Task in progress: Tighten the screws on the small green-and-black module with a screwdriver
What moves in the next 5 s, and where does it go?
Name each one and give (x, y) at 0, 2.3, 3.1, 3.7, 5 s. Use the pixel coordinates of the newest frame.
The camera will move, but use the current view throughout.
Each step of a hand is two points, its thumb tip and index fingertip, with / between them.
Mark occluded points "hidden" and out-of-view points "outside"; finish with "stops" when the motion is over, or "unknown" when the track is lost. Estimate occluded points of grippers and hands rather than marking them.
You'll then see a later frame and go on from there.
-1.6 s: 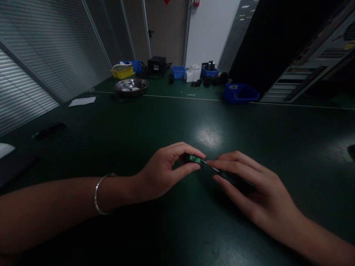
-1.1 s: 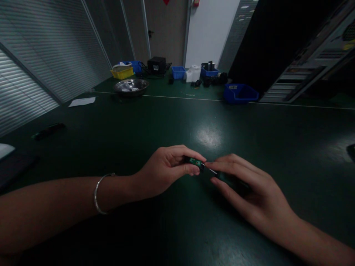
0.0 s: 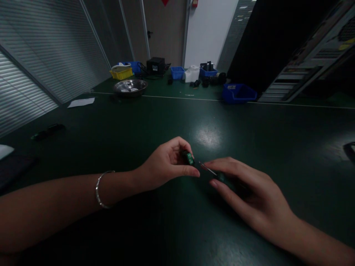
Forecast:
green-handled screwdriver: (222, 178) (218, 175) (221, 188) (249, 166) (228, 170)
small black module housing: (187, 157) (186, 203) (195, 196) (203, 161) (202, 164)
small green circuit board: (190, 159) (192, 200) (205, 189) (219, 164) (208, 165)
left hand: (200, 178)/(193, 156) (195, 196)/(203, 191) (211, 223)/(201, 192) (209, 176)/(204, 156) (210, 178)/(207, 159)
right hand: (215, 185)/(203, 168) (210, 183)/(203, 166) (214, 198)/(211, 192) (223, 172)/(235, 167) (211, 173)/(216, 171)

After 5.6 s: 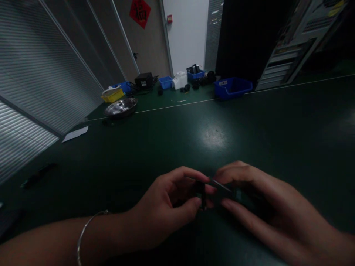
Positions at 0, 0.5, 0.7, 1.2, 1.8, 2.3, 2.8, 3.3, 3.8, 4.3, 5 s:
green-handled screwdriver: (237, 196) (228, 195) (229, 194) (228, 192) (229, 195) (232, 195) stops
small black module housing: (200, 194) (193, 184) (192, 182) (190, 183) (191, 182) (192, 184) (192, 186) (194, 188) (193, 189) (194, 181) (197, 181)
small green circuit board: (200, 196) (195, 190) (194, 188) (190, 183) (191, 183) (191, 185) (192, 186) (193, 189) (193, 188) (191, 179) (199, 182)
left hand: (206, 205)/(211, 183) (194, 188)/(203, 176) (189, 179)/(203, 175) (198, 192)/(200, 179) (199, 193)/(201, 180) (200, 194)/(202, 182) (200, 197)/(201, 182) (202, 202)/(202, 185) (202, 204)/(201, 186) (201, 191)/(198, 178) (200, 189)/(199, 172)
right hand: (228, 205)/(216, 189) (232, 215)/(217, 190) (227, 206)/(213, 188) (225, 207)/(209, 188) (227, 206)/(209, 192) (227, 205)/(212, 187) (227, 206)/(207, 191) (229, 206)/(207, 186) (229, 208)/(206, 188) (230, 207)/(211, 190) (230, 208)/(213, 184)

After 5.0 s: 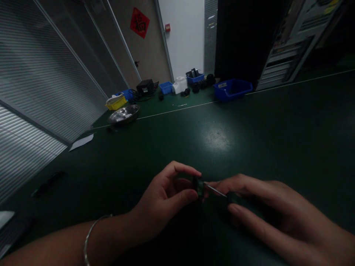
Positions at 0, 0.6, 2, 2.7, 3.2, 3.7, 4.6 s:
green-handled screwdriver: (234, 199) (233, 197) (236, 201) (218, 204) (203, 206) (209, 200) (208, 209)
small black module housing: (197, 186) (196, 193) (199, 191) (188, 193) (171, 219) (171, 218) (180, 229)
small green circuit board: (200, 188) (196, 191) (196, 187) (187, 189) (177, 217) (175, 206) (175, 206)
left hand: (200, 195)/(199, 177) (204, 203)/(196, 186) (200, 197)/(196, 184) (187, 199)/(188, 187) (177, 227)/(185, 217) (183, 241)/(185, 197) outside/(186, 220)
right hand: (231, 213)/(214, 189) (232, 209)/(216, 184) (232, 216)/(211, 197) (223, 219)/(199, 199) (210, 214)/(188, 199) (207, 208)/(193, 195) (204, 218)/(189, 212)

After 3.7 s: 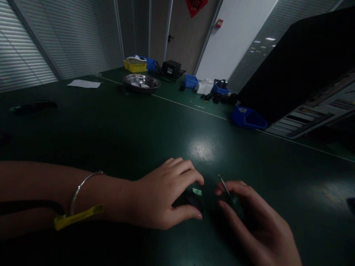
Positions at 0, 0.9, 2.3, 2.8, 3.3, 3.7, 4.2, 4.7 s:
green-handled screwdriver: (234, 201) (225, 206) (248, 218) (249, 231) (236, 207) (226, 203) (226, 207) (227, 209)
small black module housing: (190, 199) (197, 211) (209, 202) (207, 199) (204, 181) (194, 179) (194, 182) (198, 186)
small green circuit board: (197, 192) (197, 192) (217, 207) (212, 201) (204, 182) (196, 178) (200, 183) (201, 186)
left hand: (205, 222)/(207, 189) (208, 244)/(203, 207) (223, 240)/(221, 200) (213, 214)/(223, 201) (209, 197)/(219, 181) (204, 192)/(207, 181) (206, 196)/(212, 186) (207, 204)/(215, 191)
right hand: (224, 206)/(220, 191) (213, 211)/(206, 202) (218, 215)/(227, 210) (219, 222)/(228, 223) (229, 210)/(225, 192) (224, 211)/(213, 193) (223, 212)/(211, 198) (223, 214)/(213, 200)

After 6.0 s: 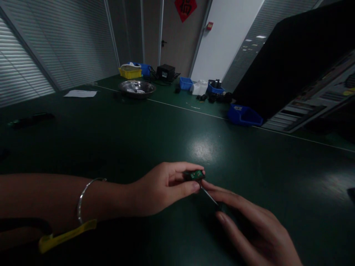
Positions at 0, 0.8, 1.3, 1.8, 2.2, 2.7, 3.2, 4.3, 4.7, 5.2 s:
green-handled screwdriver: (220, 208) (223, 208) (222, 208) (222, 208) (229, 201) (227, 200) (225, 215) (238, 221) (238, 221) (243, 216)
small black module housing: (195, 175) (192, 180) (192, 184) (196, 187) (191, 203) (193, 207) (194, 207) (207, 205) (208, 201) (206, 204)
small green circuit board: (197, 175) (196, 181) (196, 186) (197, 187) (201, 199) (205, 216) (206, 214) (215, 210) (217, 206) (209, 202)
left hand: (201, 187)/(207, 171) (200, 193)/(202, 181) (199, 196)/(207, 185) (201, 200)/(206, 186) (198, 202)/(207, 206) (201, 213)/(208, 198) (202, 239)/(202, 200) (218, 239)/(216, 202) (218, 217)/(219, 200) (210, 215)/(214, 199)
right hand: (219, 216)/(206, 195) (221, 214)/(207, 194) (220, 213)/(206, 196) (220, 215)/(208, 198) (228, 209)/(217, 190) (221, 208)/(213, 192) (214, 223)/(208, 214) (219, 221)/(224, 218) (219, 219)/(222, 216) (223, 217)/(227, 213)

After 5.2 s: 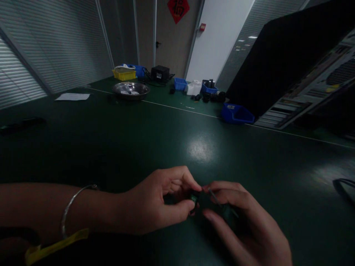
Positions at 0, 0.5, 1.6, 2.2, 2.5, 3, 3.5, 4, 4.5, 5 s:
green-handled screwdriver: (225, 210) (216, 198) (212, 208) (216, 204) (215, 204) (213, 204) (213, 205) (227, 193) (205, 153) (208, 150)
small black module housing: (193, 200) (180, 187) (185, 187) (191, 181) (188, 181) (186, 179) (188, 187) (187, 183) (181, 176) (181, 173)
small green circuit board: (194, 199) (183, 187) (186, 188) (190, 185) (192, 184) (190, 180) (194, 191) (188, 155) (188, 155) (192, 152)
left hand: (196, 211)/(201, 195) (194, 197)/(201, 186) (195, 206)/(200, 191) (189, 189)/(199, 174) (195, 197)/(197, 181) (193, 190)/(193, 179) (194, 195)/(191, 182) (193, 192)/(191, 180) (190, 189)/(189, 174) (186, 182)/(190, 163)
right hand: (209, 212)/(210, 208) (212, 205)/(207, 188) (207, 214)/(197, 198) (211, 212)/(201, 191) (211, 212)/(202, 192) (209, 211)/(199, 193) (209, 213)/(198, 194) (220, 200)/(215, 183) (194, 160)/(198, 156) (194, 158)/(197, 151)

